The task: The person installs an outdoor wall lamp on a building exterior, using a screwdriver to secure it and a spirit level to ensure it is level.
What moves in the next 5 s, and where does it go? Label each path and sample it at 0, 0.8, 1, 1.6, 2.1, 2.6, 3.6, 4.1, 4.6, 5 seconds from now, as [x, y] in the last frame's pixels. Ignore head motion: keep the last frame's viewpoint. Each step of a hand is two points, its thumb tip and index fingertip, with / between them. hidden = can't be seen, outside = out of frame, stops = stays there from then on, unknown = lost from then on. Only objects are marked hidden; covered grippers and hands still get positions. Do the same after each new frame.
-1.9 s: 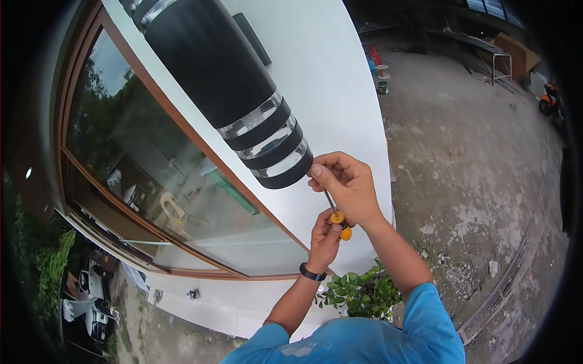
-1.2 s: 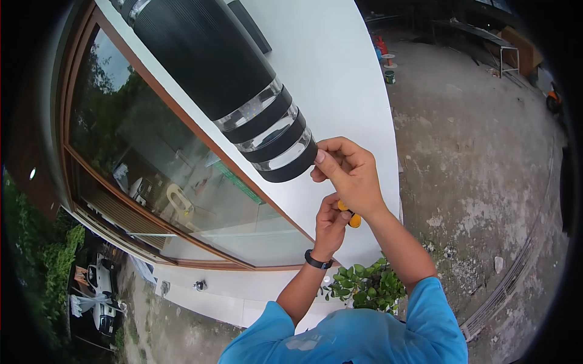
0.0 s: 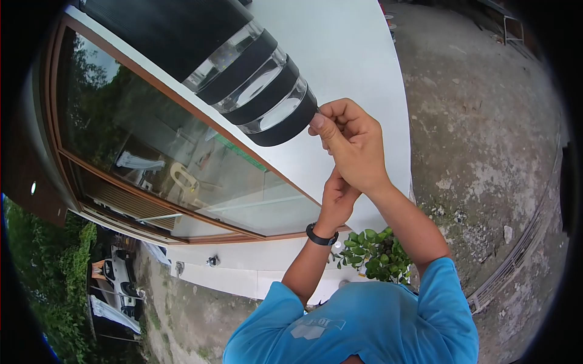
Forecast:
yellow and black screwdriver: hidden [330, 130] [319, 120] [346, 156] [344, 159] [343, 157] [344, 161] stops
left hand: [363, 182]/[355, 163] [361, 170]/[358, 153] [357, 171]/[350, 151] [361, 166]/[350, 152] [342, 146]/[348, 140] [339, 140]/[344, 134] [334, 132]/[339, 126] [333, 129]/[336, 124] [327, 125]/[330, 118] [325, 123]/[330, 117]
right hand: [315, 116]/[314, 120] [322, 122]/[318, 124] [324, 118]/[315, 125] [372, 178]/[357, 168] [375, 175]/[352, 177] [371, 175]/[351, 171] [372, 176]/[352, 176] [374, 177]/[353, 177] [374, 181]/[355, 182] [371, 184]/[352, 184]

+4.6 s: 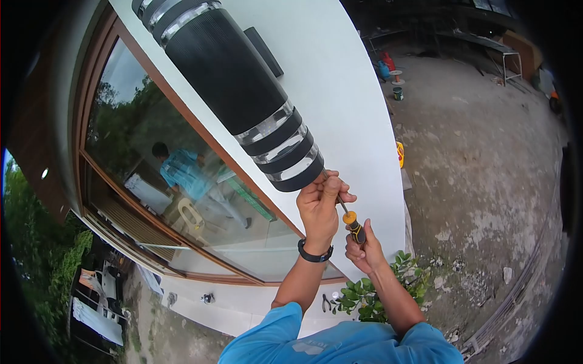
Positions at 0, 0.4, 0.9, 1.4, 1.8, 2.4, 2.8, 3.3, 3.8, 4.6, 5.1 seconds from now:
left hand: [333, 180]/[335, 175] [331, 178]/[335, 174] [276, 195]/[284, 150] [277, 194]/[283, 145] [280, 193]/[280, 140] [279, 189]/[287, 140] [283, 188]/[291, 140] [281, 190]/[294, 144] stops
right hand: [368, 228]/[352, 228] [366, 230]/[350, 230] [364, 223]/[347, 229] [363, 221]/[345, 230] [363, 217]/[348, 226] [352, 217]/[350, 216] [351, 218]/[354, 216] [358, 222]/[350, 227] [359, 225]/[351, 225] [357, 221]/[348, 230] [356, 220]/[345, 222]

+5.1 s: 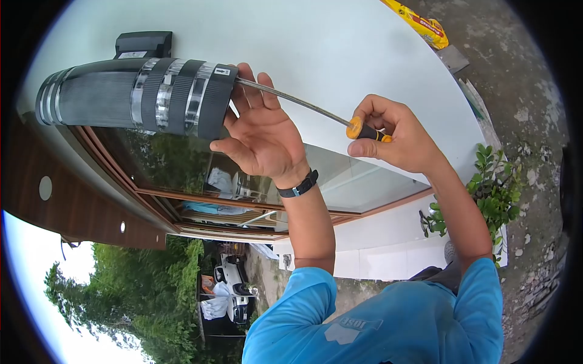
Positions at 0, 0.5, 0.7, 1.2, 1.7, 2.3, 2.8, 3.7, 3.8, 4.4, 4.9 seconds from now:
yellow and black screwdriver: [339, 119] [335, 116] [334, 120] [335, 121] [335, 120] [333, 118] [334, 119] [334, 120] [334, 120] [336, 174] [347, 165]
right hand: [352, 128]/[351, 134] [350, 130]/[351, 127] [353, 131]/[352, 142] [352, 132]/[359, 145] [347, 128]/[349, 135] [348, 132]/[349, 137] [346, 138]/[352, 140] [347, 136]/[352, 143] [348, 136]/[352, 143] [321, 196]/[333, 152] [215, 140]/[225, 71]

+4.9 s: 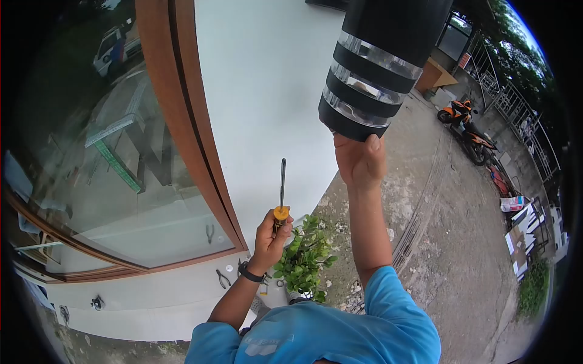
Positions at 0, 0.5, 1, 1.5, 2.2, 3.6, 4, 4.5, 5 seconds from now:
yellow and black screwdriver: [281, 206] [301, 180] [309, 183] [307, 183] [301, 175] [306, 173] stops
left hand: [287, 225]/[288, 209] [294, 205]/[294, 188] [303, 200]/[314, 188] [296, 190]/[316, 194] [311, 187]/[295, 181] [318, 186]/[300, 173] [316, 187]/[298, 178] [314, 185]/[301, 172] [314, 182]/[303, 176]
right hand: [374, 140]/[361, 94] [321, 146]/[316, 114] [327, 137]/[322, 113] [329, 136]/[321, 111] [319, 135]/[319, 126] [325, 125]/[311, 120] [324, 126]/[311, 120] stops

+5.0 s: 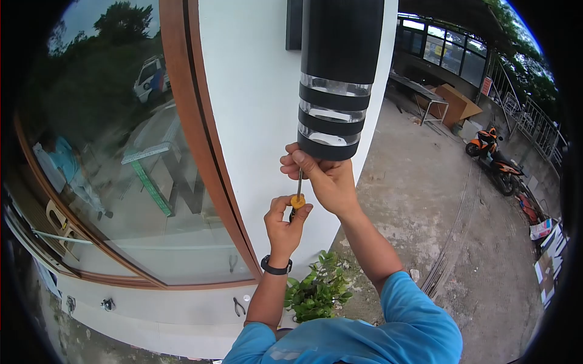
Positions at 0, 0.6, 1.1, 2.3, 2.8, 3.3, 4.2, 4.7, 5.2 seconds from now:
yellow and black screwdriver: [299, 194] [291, 210] [247, 315] [176, 297] [148, 288] [122, 278] [81, 226] [79, 233] [79, 253]
left hand: [308, 206]/[301, 201] [301, 222]/[297, 214] [256, 320]/[251, 321] [108, 292]/[110, 292] [53, 212]/[61, 202] [66, 216]/[70, 198] [115, 159]/[126, 158] [175, 108]/[189, 113] [229, 65]/[250, 74]
right hand: [297, 153]/[290, 149] [351, 156]/[326, 120] [308, 224]/[285, 204] [176, 301]/[181, 301] [120, 264]/[124, 266] [122, 278]/[119, 284] [81, 223]/[82, 227] [81, 228]/[81, 232] [82, 249]/[81, 251]

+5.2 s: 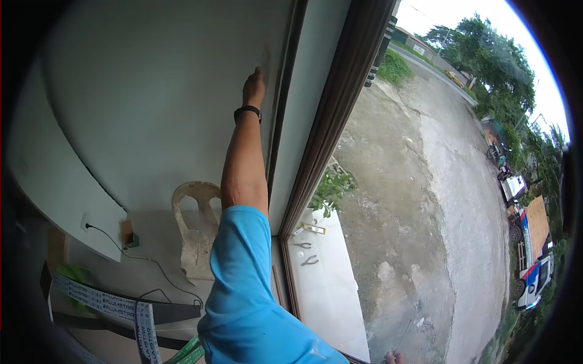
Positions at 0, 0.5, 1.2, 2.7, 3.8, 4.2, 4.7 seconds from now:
yellow and black screwdriver: [399, 347] [401, 350] [403, 354] [408, 347] outside [442, 313] [439, 228]
left hand: [258, 67]/[257, 73] [263, 48]/[265, 59] [266, 48]/[260, 52] unknown
right hand: [390, 349]/[391, 351] [393, 357]/[391, 361] [396, 355]/[394, 359] [398, 355]/[398, 352] outside [439, 315]/[438, 318] [440, 228]/[435, 229]

